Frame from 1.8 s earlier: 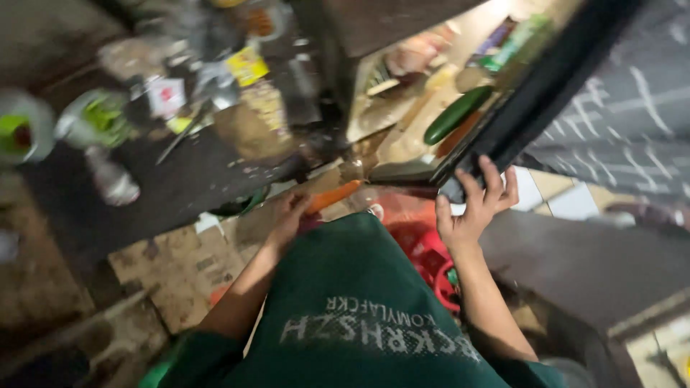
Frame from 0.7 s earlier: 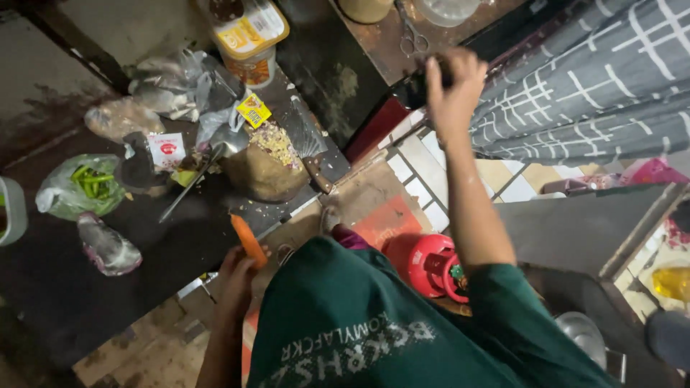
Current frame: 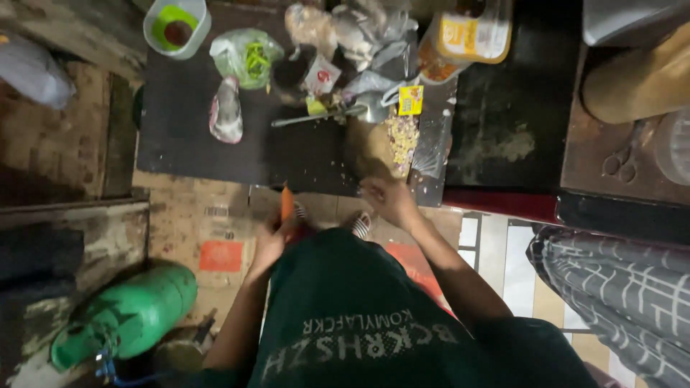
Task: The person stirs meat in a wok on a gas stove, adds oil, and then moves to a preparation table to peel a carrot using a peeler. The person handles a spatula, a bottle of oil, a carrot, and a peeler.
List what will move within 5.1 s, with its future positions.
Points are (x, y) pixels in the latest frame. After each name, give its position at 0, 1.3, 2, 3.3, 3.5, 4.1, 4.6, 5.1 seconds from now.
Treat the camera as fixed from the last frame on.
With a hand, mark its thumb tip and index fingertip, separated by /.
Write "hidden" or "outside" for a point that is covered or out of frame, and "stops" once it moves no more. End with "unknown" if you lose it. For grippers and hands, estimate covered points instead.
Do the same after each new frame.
orange carrot: (287, 207) (221, 150) (343, 158) (335, 155) (336, 157) (335, 155) (306, 159) (252, 157)
cleaver with wooden handle: (430, 151) (429, 156) (414, 167) (363, 160) (363, 164) (362, 162) (376, 166) (338, 153)
left hand: (302, 211)/(301, 219) (219, 152)/(222, 141) (345, 164)/(344, 157) (329, 161)/(320, 152) (329, 161)/(323, 151) (327, 159)/(325, 150) (295, 166)/(293, 163) (240, 161)/(239, 158)
right hand: (365, 191)/(363, 182) (407, 182)/(429, 186) (395, 209)/(401, 212) (363, 193)/(370, 212) (364, 197)/(372, 213) (366, 189)/(372, 197) (367, 202)/(371, 210) (324, 185)/(323, 198)

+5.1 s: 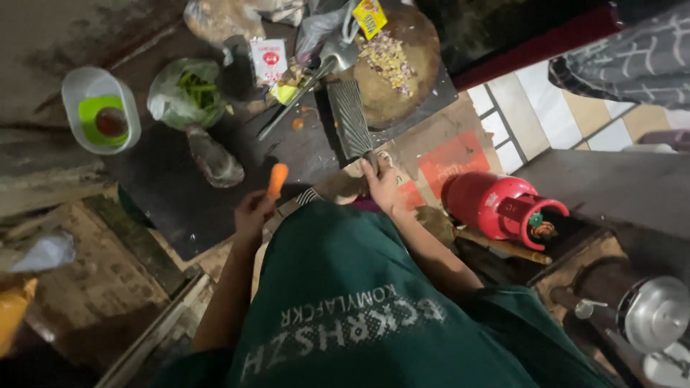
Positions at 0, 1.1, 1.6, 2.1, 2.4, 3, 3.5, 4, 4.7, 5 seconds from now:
orange carrot: (276, 182) (274, 211) (234, 217) (229, 177) (257, 149) (254, 126) (253, 131) (255, 154) (259, 126) (242, 116)
cleaver with wooden handle: (351, 122) (411, 68) stops
metal vegetable peeler: hidden hidden hidden outside (321, 103) (269, 130) (260, 129) (275, 95) (262, 108) (254, 123)
left hand: (271, 194)/(265, 191) (288, 217)/(283, 214) (243, 225)/(239, 218) (233, 175)/(204, 164) (248, 153)/(234, 152) (241, 124)/(253, 127) (237, 128)/(246, 126) (236, 153)/(259, 153) (247, 123)/(255, 121) (220, 120)/(228, 117)
right hand: (361, 160)/(366, 171) (280, 10)/outside unknown

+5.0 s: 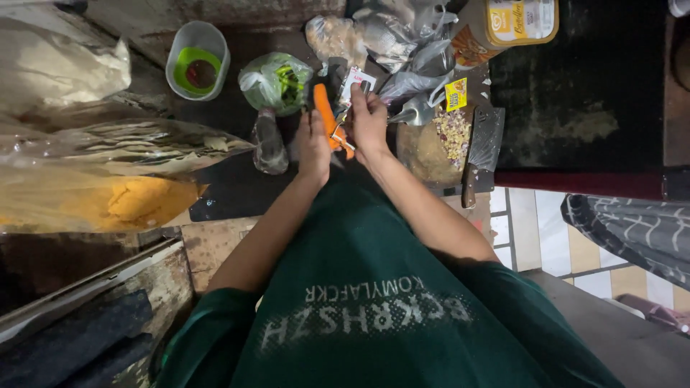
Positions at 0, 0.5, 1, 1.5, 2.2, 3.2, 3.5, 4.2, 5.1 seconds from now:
orange carrot: (327, 116) (340, 141) (331, 116) (337, 121) (330, 116) (329, 115) (339, 118) stops
metal vegetable peeler: (345, 127) (359, 117) (356, 121) (351, 124) (357, 126) (359, 120) (353, 126) (359, 123) (356, 130)
left hand: (310, 111)/(313, 112) (331, 129)/(341, 139) (323, 111)/(328, 114) (329, 118)/(329, 114) (323, 113)/(334, 117) (322, 112)/(330, 112) (332, 115)/(339, 118) (326, 110)/(336, 111) (328, 115)/(326, 110)
right hand: (355, 85)/(353, 105) (369, 69)/(363, 87) (373, 83)/(368, 101) (356, 85)/(354, 103) (371, 84)/(378, 105) (374, 78)/(371, 98) (356, 86)/(354, 105) (373, 79)/(379, 100) (361, 82)/(370, 106)

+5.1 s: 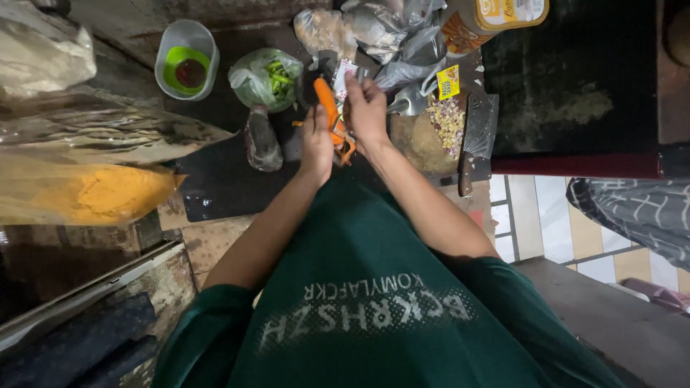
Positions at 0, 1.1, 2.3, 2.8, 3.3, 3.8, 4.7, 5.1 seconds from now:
orange carrot: (329, 110) (323, 106) (331, 112) (320, 114) (324, 114) (334, 112) (333, 115) (331, 143)
metal vegetable peeler: (346, 123) (349, 114) (349, 119) (361, 110) (362, 105) (345, 117) (345, 124) (362, 95)
left hand: (318, 109)/(317, 105) (318, 106)/(322, 98) (321, 108)/(332, 117) (314, 108)/(323, 110) (319, 108)/(314, 105) (321, 105)/(330, 107) (320, 108)/(333, 125) (320, 133)/(328, 169)
right hand: (349, 74)/(358, 98) (361, 69)/(371, 91) (356, 71)/(364, 92) (374, 56)/(379, 80) (379, 61)/(373, 69) (346, 70)/(354, 90) (349, 76)/(350, 92) (370, 46)/(391, 57)

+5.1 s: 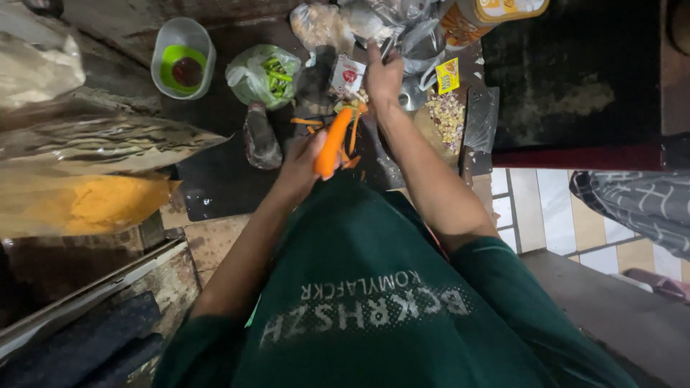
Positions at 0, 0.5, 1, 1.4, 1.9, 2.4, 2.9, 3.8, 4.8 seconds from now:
orange carrot: (333, 142) (280, 165) (266, 181) (330, 182) (424, 147) (442, 130) (442, 137) (517, 161) (517, 161)
black refrigerator door: (677, 152) (677, 152) (677, 152) (677, 152) (677, 152) (677, 152) outside outside outside
metal vegetable peeler: (364, 91) (356, 89) (313, 118) (292, 138) stops
brown potato: hidden hidden hidden hidden hidden hidden hidden outside (595, 218)
left hand: (322, 130)/(330, 166) (274, 157)/(284, 167) (261, 174)/(261, 175) (331, 192)/(322, 176) (415, 162)/(413, 138) (428, 160)/(437, 138) (425, 171)/(434, 145) outside (593, 241)/(597, 201)
right hand: (372, 40)/(393, 51) (349, 89)/(347, 80) (311, 123)/(325, 106) (463, 164)/(487, 162) (468, 175)/(494, 161) outside outside outside outside

